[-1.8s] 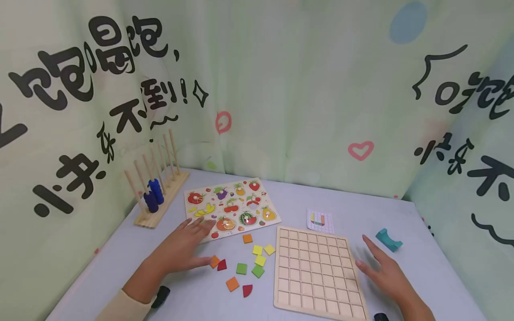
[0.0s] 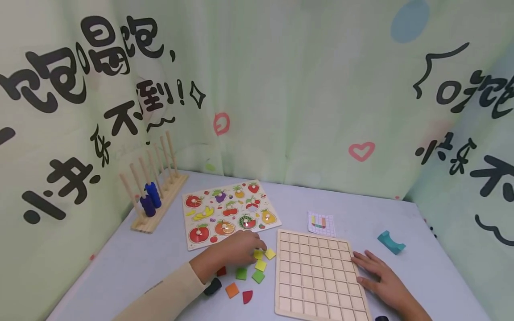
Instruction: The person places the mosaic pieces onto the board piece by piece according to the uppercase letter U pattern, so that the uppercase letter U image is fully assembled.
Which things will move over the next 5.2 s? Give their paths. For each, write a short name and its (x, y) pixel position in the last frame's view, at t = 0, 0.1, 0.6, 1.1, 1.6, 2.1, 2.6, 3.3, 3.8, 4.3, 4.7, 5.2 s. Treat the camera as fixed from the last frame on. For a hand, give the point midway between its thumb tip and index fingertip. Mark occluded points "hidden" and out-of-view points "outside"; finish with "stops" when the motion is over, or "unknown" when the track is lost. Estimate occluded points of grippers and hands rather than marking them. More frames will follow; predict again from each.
yellow square tile: (258, 254) (258, 254) (257, 255) (257, 251) (263, 246) (274, 245) (286, 245) (294, 245) stops
left hand: (268, 255) (268, 256) (267, 254) (266, 250) (272, 246) (282, 245) (295, 244) (303, 245) (302, 246) (304, 247) (303, 246) (287, 247)

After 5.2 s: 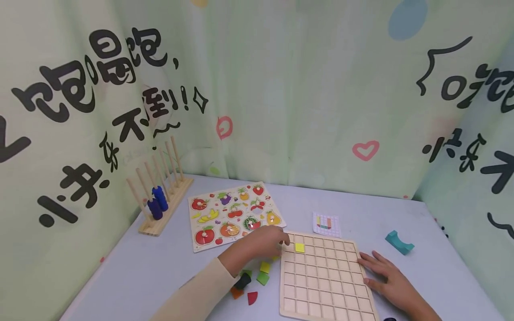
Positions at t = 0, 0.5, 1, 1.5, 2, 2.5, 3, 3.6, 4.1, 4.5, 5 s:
yellow square tile: (275, 258) (275, 258) (274, 257) (274, 257) (274, 256) (273, 254) (279, 251) (291, 251) (299, 254) stops
left hand: (292, 248) (283, 257) (282, 258) (282, 259) (283, 259) (281, 254) (288, 250) (300, 251) (307, 255) stops

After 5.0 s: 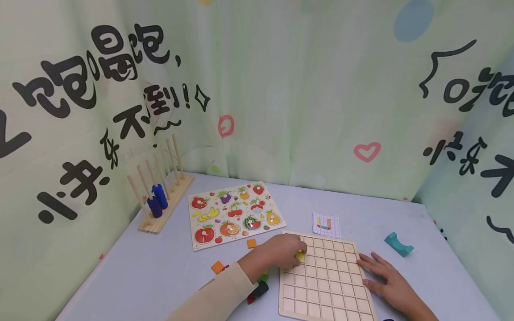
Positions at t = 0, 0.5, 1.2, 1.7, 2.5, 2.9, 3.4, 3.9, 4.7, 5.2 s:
yellow square tile: hidden hidden hidden (263, 268) (264, 262) (265, 260) (276, 261) (290, 263) (300, 267) (301, 268)
left hand: (309, 257) (304, 257) (283, 260) (273, 260) (273, 263) (275, 260) (285, 260) (297, 264) (307, 266) (308, 267)

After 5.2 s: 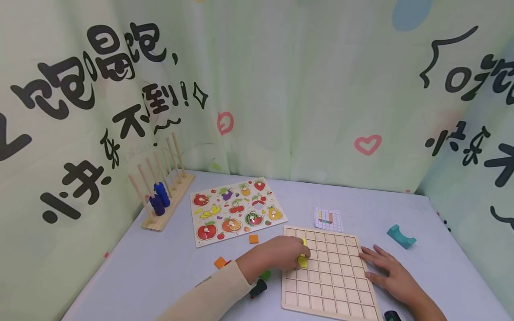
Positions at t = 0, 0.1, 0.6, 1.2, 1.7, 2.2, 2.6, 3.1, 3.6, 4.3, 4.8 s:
left hand: (309, 262) (309, 259) (307, 251) (308, 251) (301, 250) (278, 249) (257, 250) (245, 261) (242, 265) (248, 261) (247, 262)

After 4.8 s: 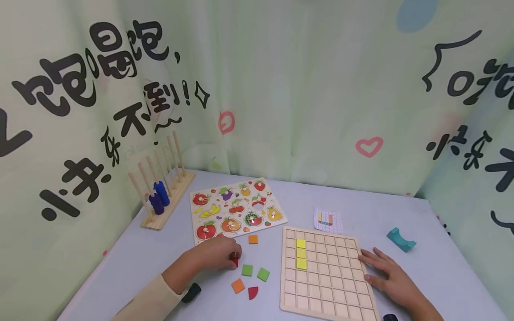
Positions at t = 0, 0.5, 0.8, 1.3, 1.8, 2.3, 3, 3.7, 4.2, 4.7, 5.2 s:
red quarter-circle tile: (234, 260) (237, 257) (244, 257) (258, 260) (273, 264) (288, 268) (297, 273) (302, 274) stops
left hand: (246, 263) (249, 261) (255, 260) (268, 262) (283, 265) (297, 271) (306, 275) (311, 277) (313, 274) (310, 272) (288, 261)

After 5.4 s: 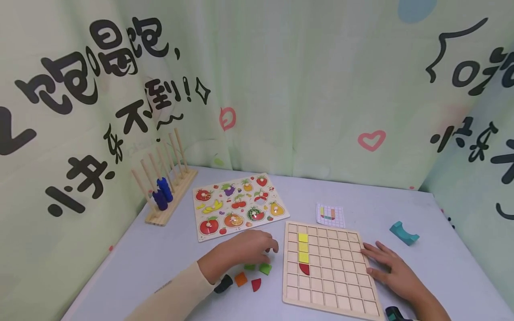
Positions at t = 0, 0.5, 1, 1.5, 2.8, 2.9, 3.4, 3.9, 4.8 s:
green square tile: (250, 267) (251, 263) (249, 263) (251, 264) (257, 257) (259, 257) (272, 257) (291, 259) (309, 262)
left hand: (280, 257) (264, 263) (258, 265) (259, 265) (266, 258) (268, 258) (282, 258) (299, 260) (316, 264)

